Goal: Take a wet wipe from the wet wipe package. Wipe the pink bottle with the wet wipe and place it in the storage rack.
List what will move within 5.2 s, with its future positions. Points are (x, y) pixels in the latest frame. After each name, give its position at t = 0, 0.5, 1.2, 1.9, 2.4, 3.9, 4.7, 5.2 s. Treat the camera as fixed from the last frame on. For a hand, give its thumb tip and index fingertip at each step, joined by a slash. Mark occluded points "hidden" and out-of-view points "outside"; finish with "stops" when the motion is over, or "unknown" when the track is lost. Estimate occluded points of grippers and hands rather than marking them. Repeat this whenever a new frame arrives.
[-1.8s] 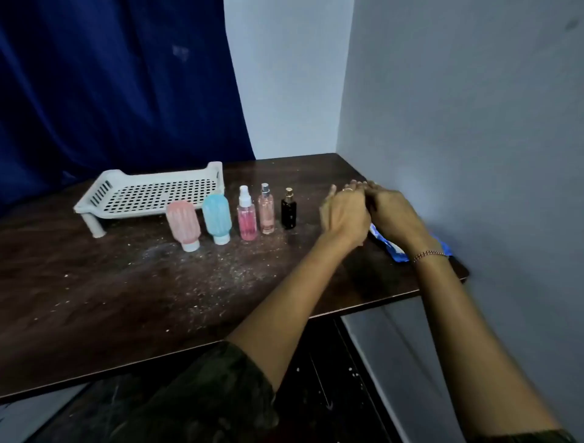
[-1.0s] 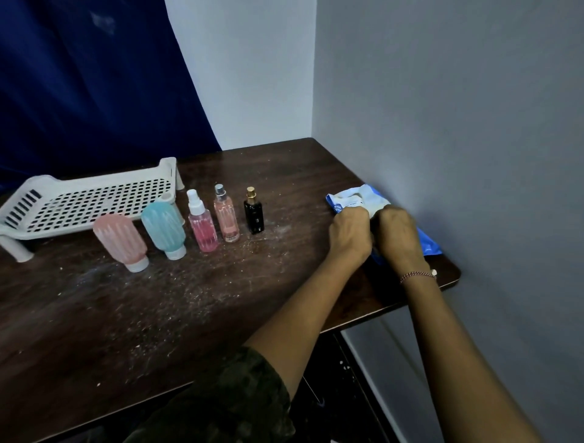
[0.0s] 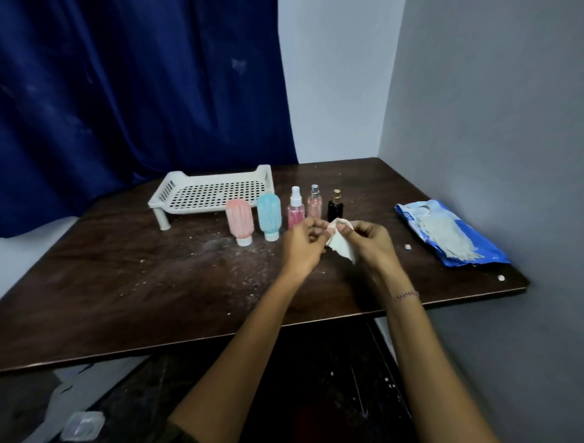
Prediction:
white wet wipe: (341, 240) (283, 259) (278, 244) (254, 219) (244, 221) (240, 239) (232, 253) (228, 257)
pink squeeze bottle with white cap: (240, 221) (240, 221) (237, 231) (242, 238) (236, 245) (229, 241) (225, 237) (217, 235)
left hand: (331, 229)/(330, 227) (231, 222)/(214, 204) (235, 234)/(232, 224) (237, 234)/(237, 227) (236, 232)/(236, 227) (227, 232)/(222, 217) (221, 228)/(216, 219) (207, 226)/(207, 220)
right hand: (338, 226)/(336, 227) (282, 252)/(279, 242) (272, 242)/(270, 230) (250, 220)/(253, 205) (243, 223)/(243, 210) (234, 241)/(235, 232) (227, 255)/(230, 249) (224, 260)/(226, 253)

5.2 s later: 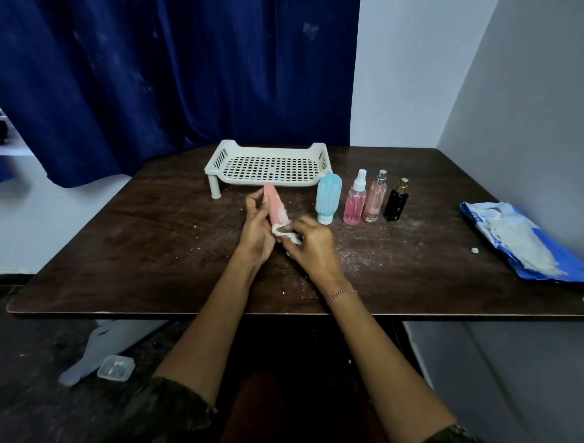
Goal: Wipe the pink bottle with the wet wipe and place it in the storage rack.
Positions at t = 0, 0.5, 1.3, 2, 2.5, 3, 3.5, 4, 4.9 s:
white wet wipe: (286, 234) (291, 228) (290, 229) (277, 230) (277, 230) (278, 230) (279, 231) (284, 231) (292, 223)
pink squeeze bottle with white cap: (276, 210) (271, 210) (272, 209) (277, 209) (279, 210) (280, 209) (282, 209) (286, 211) (292, 219)
left hand: (268, 199)/(268, 193) (254, 199)/(263, 195) (256, 199)/(265, 194) (263, 200)/(270, 197) (268, 201)/(274, 197) (270, 200)/(277, 198) (273, 202)/(280, 200) (277, 203)/(284, 199) (283, 205)/(290, 203)
right hand: (282, 237)/(284, 230) (289, 231)/(288, 224) (289, 230)/(287, 222) (281, 233)/(280, 226) (280, 233)/(282, 224) (279, 233)/(282, 224) (279, 230)/(282, 225) (284, 230)/(286, 223) (295, 223)/(294, 215)

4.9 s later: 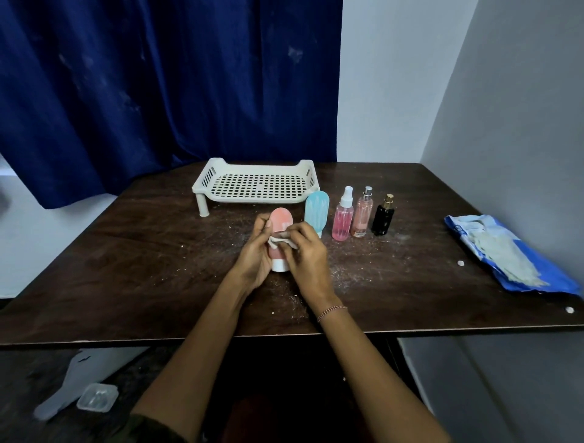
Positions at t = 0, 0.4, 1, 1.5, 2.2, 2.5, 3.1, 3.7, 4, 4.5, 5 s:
white wet wipe: (280, 241) (289, 236) (300, 230) (313, 225) (305, 230) (301, 231) (297, 235) (289, 239) (281, 247) (277, 247) (267, 236)
pink squeeze bottle with white cap: (280, 237) (283, 244) (286, 246) (292, 251) (283, 243) (282, 240) (280, 236) (273, 235) stops
left hand: (271, 223)/(278, 221) (276, 227)/(285, 223) (281, 226)/(292, 226) (288, 229)/(299, 228) (273, 221)/(287, 220) (271, 219)/(285, 218) (272, 220)/(281, 216) (265, 219)/(275, 215) (257, 217)/(265, 214) (261, 218)/(269, 211) (262, 219)/(273, 212)
right hand: (283, 240)/(282, 232) (290, 236)/(287, 227) (303, 230)/(303, 219) (315, 223)/(313, 212) (302, 233)/(301, 222) (302, 234)/(300, 223) (295, 237)/(294, 226) (291, 241)/(286, 232) (283, 250)/(276, 242) (280, 249)/(276, 243) (275, 234)/(275, 228)

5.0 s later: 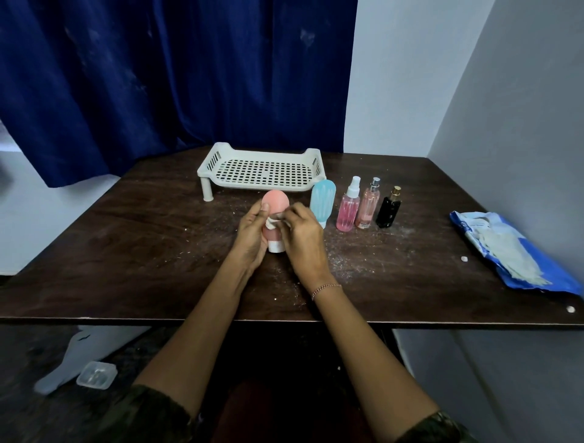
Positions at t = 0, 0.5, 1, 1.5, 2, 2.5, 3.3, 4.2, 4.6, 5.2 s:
white wet wipe: (272, 223) (285, 190) (288, 224) (285, 226) (283, 228) (271, 239) (271, 237) (290, 225) (280, 231) (299, 220)
pink squeeze bottle with white cap: (275, 220) (278, 222) (273, 221) (277, 219) (274, 217) (261, 216) (266, 216) (285, 228) (280, 222) (289, 232)
left hand: (267, 206)/(278, 199) (269, 204)/(280, 194) (264, 206)/(275, 200) (264, 210)/(265, 205) (275, 206)/(272, 204) (247, 205)/(263, 203) (254, 204)/(271, 202) (278, 212)/(295, 212) (271, 209)/(292, 212) (292, 218)/(303, 213)
right hand: (280, 221)/(281, 215) (290, 189)/(286, 185) (289, 228)/(286, 220) (288, 230)/(287, 221) (284, 231)/(281, 222) (272, 242)/(269, 232) (274, 240)/(270, 229) (290, 227)/(288, 217) (282, 231)/(280, 222) (297, 219)/(299, 209)

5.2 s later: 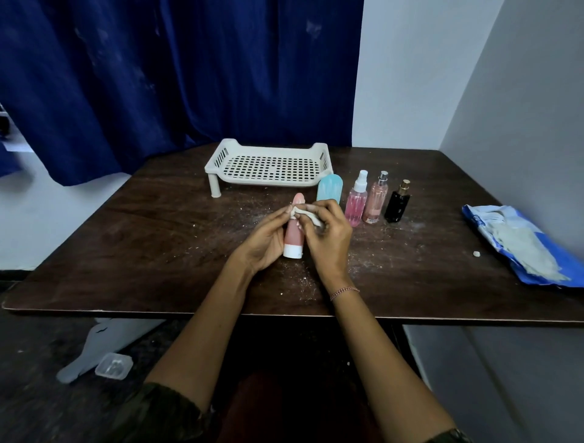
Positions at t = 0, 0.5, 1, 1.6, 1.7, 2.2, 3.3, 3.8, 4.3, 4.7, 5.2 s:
white wet wipe: (305, 215) (306, 209) (300, 210) (310, 198) (312, 204) (311, 217) (289, 243) (284, 240) (285, 233) (291, 218) (278, 212)
pink squeeze bottle with white cap: (295, 227) (296, 231) (296, 230) (294, 226) (293, 227) (290, 224) (279, 215) stops
left hand: (298, 213)/(309, 208) (303, 223)/(311, 207) (305, 223)/(310, 207) (290, 212)/(301, 202) (288, 210)/(300, 202) (284, 209)/(296, 201) (268, 202)/(278, 194) (272, 204)/(281, 197) (272, 205)/(280, 197) (272, 202)/(278, 197) (268, 200)/(276, 192)
right hand: (303, 214)/(305, 204) (305, 208)/(308, 197) (302, 207)/(302, 196) (313, 198)/(312, 189) (315, 203)/(314, 194) (311, 214)/(314, 203) (289, 238)/(291, 231) (289, 236)/(282, 229) (289, 231)/(287, 225) (288, 218)/(292, 213) (284, 221)/(281, 211)

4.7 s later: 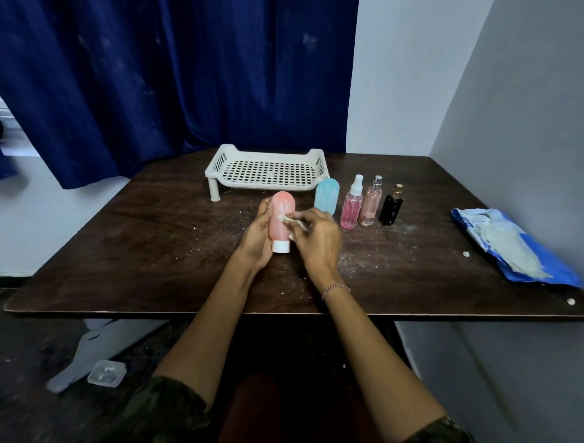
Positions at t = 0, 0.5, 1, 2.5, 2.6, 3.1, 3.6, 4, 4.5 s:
white wet wipe: (290, 220) (279, 215) (310, 211) (302, 207) (309, 208) (294, 215) (269, 241) (276, 232) (280, 232)
pink squeeze bottle with white cap: (281, 221) (279, 218) (293, 229) (292, 232) (290, 227) (281, 225) (260, 216) (269, 221) (282, 221)
left hand: (272, 205)/(278, 200) (268, 203)/(276, 195) (289, 212)/(298, 201) (289, 210)/(300, 201) (287, 207)/(299, 201) (272, 204)/(284, 202) (247, 203)/(251, 198) (260, 203)/(269, 201) (268, 199)/(289, 218)
right hand: (288, 221)/(291, 216) (284, 223)/(281, 214) (310, 210)/(311, 203) (312, 210)/(311, 197) (317, 208)/(319, 194) (297, 218)/(297, 205) (273, 242)/(269, 232) (280, 233)/(277, 222) (281, 227)/(281, 219)

